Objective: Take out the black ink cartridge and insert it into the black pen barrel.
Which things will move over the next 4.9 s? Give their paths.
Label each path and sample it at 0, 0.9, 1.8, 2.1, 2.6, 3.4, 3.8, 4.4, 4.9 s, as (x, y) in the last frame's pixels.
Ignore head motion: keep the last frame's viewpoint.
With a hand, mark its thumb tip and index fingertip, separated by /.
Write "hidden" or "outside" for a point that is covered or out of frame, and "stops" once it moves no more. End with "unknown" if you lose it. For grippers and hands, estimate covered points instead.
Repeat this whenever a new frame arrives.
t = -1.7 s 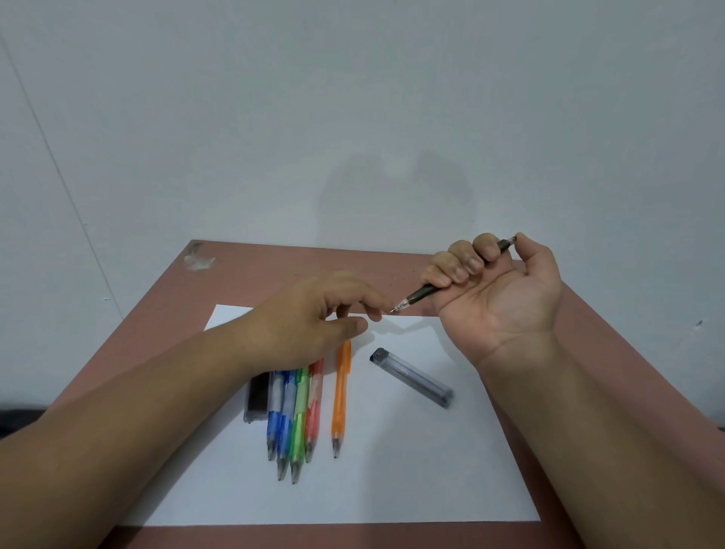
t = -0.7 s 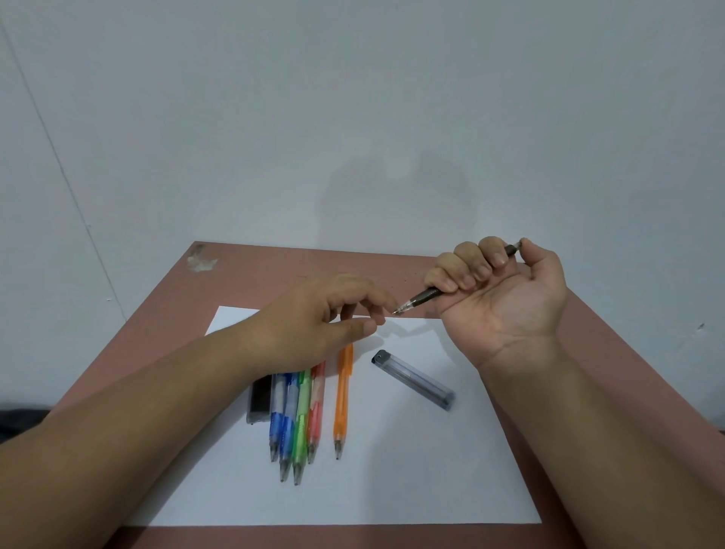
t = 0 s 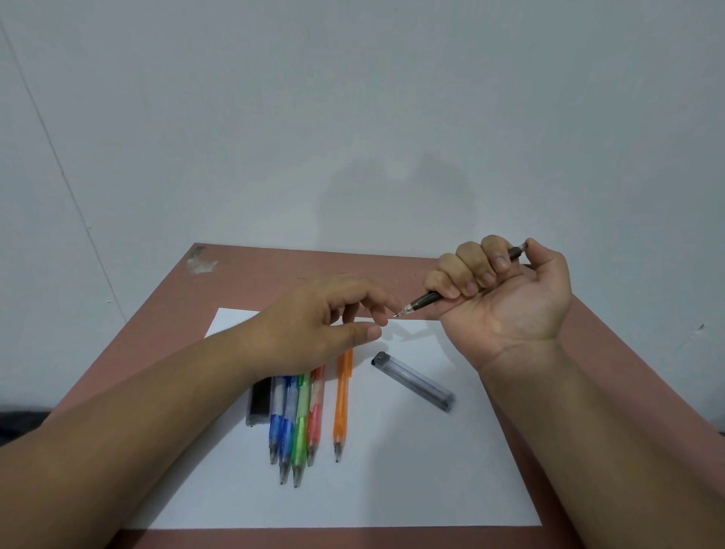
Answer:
left hand: (382, 325)/(403, 306) (385, 325)/(408, 303) (382, 330)/(396, 306) (380, 334)/(396, 313) (373, 332)/(391, 314) (382, 333)/(374, 316) (387, 330)/(372, 314) (388, 326)/(371, 310) (388, 333)/(380, 308)

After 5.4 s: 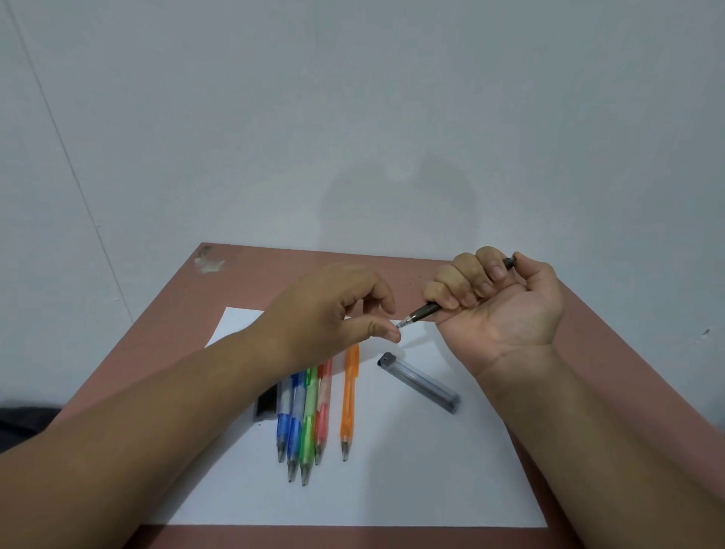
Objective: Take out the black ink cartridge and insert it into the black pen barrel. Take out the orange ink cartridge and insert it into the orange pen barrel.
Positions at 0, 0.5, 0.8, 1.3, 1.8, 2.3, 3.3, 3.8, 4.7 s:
black mechanical pencil: (457, 292) (453, 278) (450, 252) (637, 337) (656, 396) (653, 408) (552, 362) stops
orange mechanical pencil: (349, 400) (349, 400) (349, 400) (349, 400) (349, 400) (349, 400) (342, 395) (344, 295) (319, 282)
small clear pencil cap: hidden hidden (355, 337) (355, 337) (355, 337) hidden hidden hidden (376, 272)
left hand: (403, 335)/(389, 311) (400, 320)/(385, 308) (402, 316)/(388, 303) (516, 362)/(512, 358) (546, 412)/(542, 361) (484, 375)/(490, 338) (323, 297)/(332, 301) (362, 299)/(357, 282) (330, 286)/(339, 293)
right hand: (506, 258)/(496, 280) (497, 234)/(474, 252) (435, 247)/(421, 232) (565, 300)/(560, 289) (573, 355)/(559, 358) (567, 344)/(565, 373) (353, 359)/(343, 344) (374, 293)/(363, 300) (383, 274)/(379, 270)

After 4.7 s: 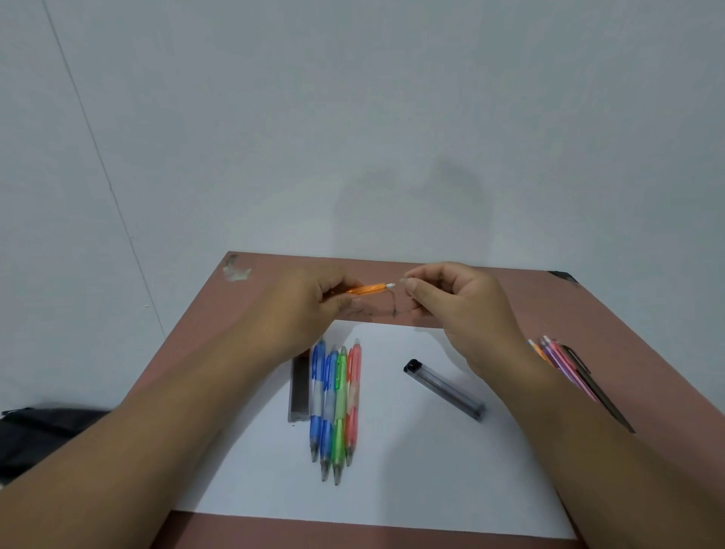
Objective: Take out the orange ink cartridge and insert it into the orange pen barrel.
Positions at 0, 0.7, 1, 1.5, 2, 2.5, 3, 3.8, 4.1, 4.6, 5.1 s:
orange mechanical pencil: (350, 292) (358, 295) (364, 298) (364, 301) (360, 302) (360, 303) (371, 309) (385, 323) (385, 325) (421, 334) (421, 334)
clear lead case with black cap: (444, 389) (444, 389) (444, 389) (444, 389) (444, 389) (444, 389) (444, 389) (444, 389) (444, 389) (443, 389) (422, 351)
small clear pencil cap: (402, 281) (413, 333) stops
tiny white pencil eraser: (392, 285) (397, 291) (403, 296) (406, 298) (417, 300) (427, 339) stops
left hand: (356, 294)/(366, 301) (361, 298)/(370, 299) (364, 301)/(376, 298) (366, 303)/(380, 299) (363, 302)/(372, 300) (360, 304)/(368, 302) (369, 312)/(386, 292) (366, 306)/(376, 296) (362, 303)/(376, 298) (355, 301)/(367, 301) (389, 331)/(399, 310)
right hand: (408, 282)/(405, 278) (423, 330)/(409, 333) (423, 331)/(408, 334) (413, 301)/(404, 300) (421, 298)/(419, 304) (432, 335)/(433, 338) (416, 311)/(412, 289) (426, 314)/(420, 322) (432, 316)/(418, 320) (424, 372)/(441, 357) (411, 351)/(415, 336)

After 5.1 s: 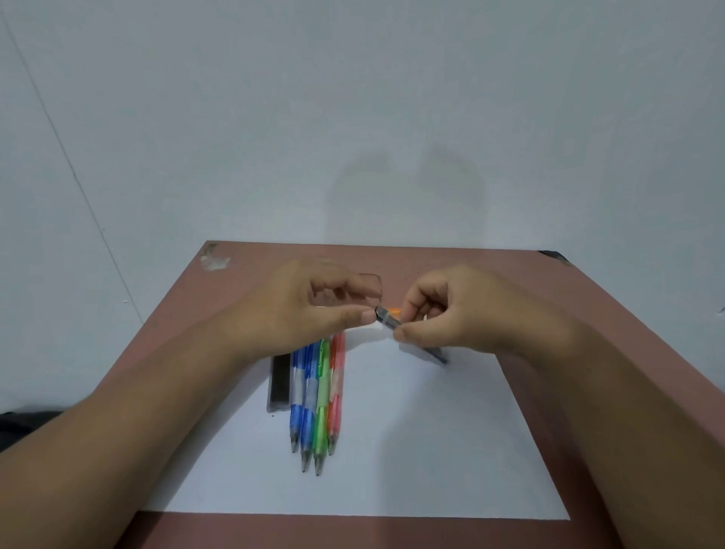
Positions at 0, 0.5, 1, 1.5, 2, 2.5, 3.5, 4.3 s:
clear lead case with black cap: (410, 335) (401, 314) (422, 268) (411, 268) (415, 270) (416, 264) (427, 260) (430, 257)
thin pencil lead: hidden hidden hidden hidden hidden hidden (368, 284) (339, 272)
left hand: (371, 313)/(382, 292) (362, 285)/(372, 286) (369, 283)/(384, 277) (369, 297)/(398, 288) (368, 291)/(390, 283) (375, 285)/(379, 291) (357, 283)/(360, 297) (325, 265)/(327, 280)
right hand: (395, 333)/(400, 319) (392, 319)/(390, 299) (425, 283)/(397, 265) (426, 271)/(393, 258) (427, 273)/(397, 260) (429, 268)/(400, 255) (438, 267)/(407, 252) (413, 262)/(436, 230)

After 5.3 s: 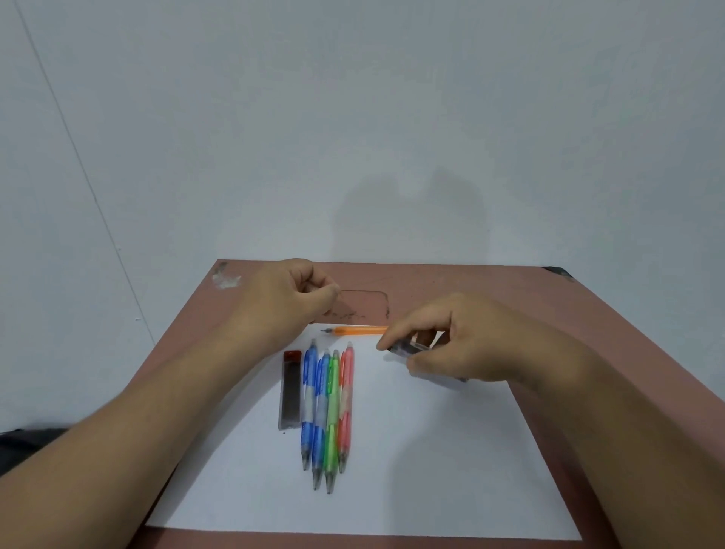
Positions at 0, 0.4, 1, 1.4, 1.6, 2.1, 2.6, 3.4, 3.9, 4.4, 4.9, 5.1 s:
orange mechanical pencil: (368, 331) (368, 331) (368, 331) (376, 331) (376, 331) (368, 317) (356, 280) (359, 287) (364, 288) stops
thin pencil lead: (359, 291) (364, 292) (395, 301) (410, 286) (414, 279) (423, 268) (446, 235) (432, 242) (425, 247) hidden hidden hidden
left hand: (336, 285)/(333, 296) (353, 299)/(349, 312) (372, 289)/(369, 306) (368, 319)/(370, 322) (368, 320)/(369, 324) (354, 304)/(357, 314) (335, 282)/(358, 279) (341, 289)/(364, 284) (348, 291)/(371, 289) stops
right hand: (407, 360)/(375, 343) (410, 308)/(397, 305) (411, 305)/(403, 312) (420, 291)/(415, 298) (421, 287)/(417, 292) (427, 278)/(422, 281) (435, 248)/(435, 251) (424, 254)/(425, 254) (419, 258)/(420, 253) (411, 266)/(411, 259) (429, 321)/(424, 328) (421, 335)/(419, 338)

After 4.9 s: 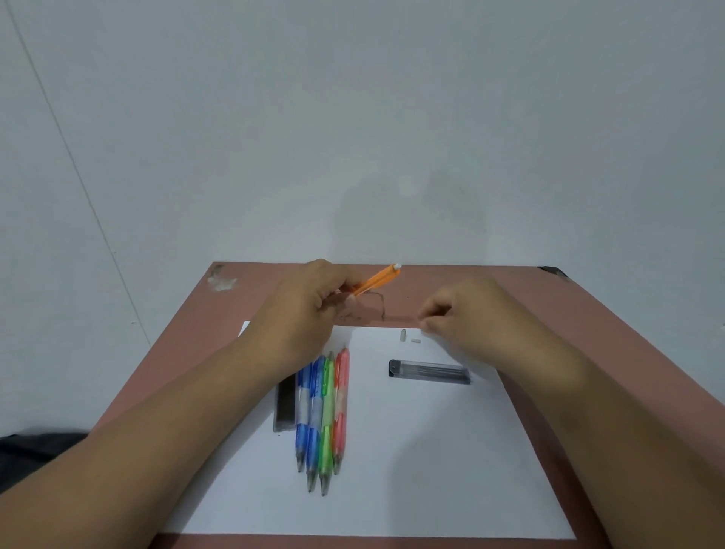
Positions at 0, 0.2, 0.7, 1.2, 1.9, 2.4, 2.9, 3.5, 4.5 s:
orange mechanical pencil: (356, 292) (358, 292) (358, 288) (358, 289) (358, 295) (337, 289) (336, 292) (342, 291) (390, 281)
small clear pencil cap: (403, 335) (403, 335) (403, 335) (403, 335) (403, 335) (404, 334) (410, 290) (401, 286) (448, 247)
tiny white pencil eraser: (416, 341) (414, 340) (415, 270) (412, 275) (412, 293) (391, 284) (390, 288) (394, 287) hidden
left hand: (343, 294)/(369, 291) (343, 295)/(368, 286) (339, 294)/(365, 287) (341, 296)/(363, 287) (341, 297)/(361, 280) (316, 291)/(339, 277) (319, 291)/(341, 282) (324, 289)/(345, 279) (383, 302)/(383, 278)
right hand: (425, 322)/(419, 329) (416, 336)/(414, 339) (423, 274)/(421, 277) (420, 278)/(419, 280) (418, 293)/(411, 298) (404, 326)/(398, 317) (416, 293)/(408, 289) (410, 288)/(405, 284) (419, 254)/(415, 257)

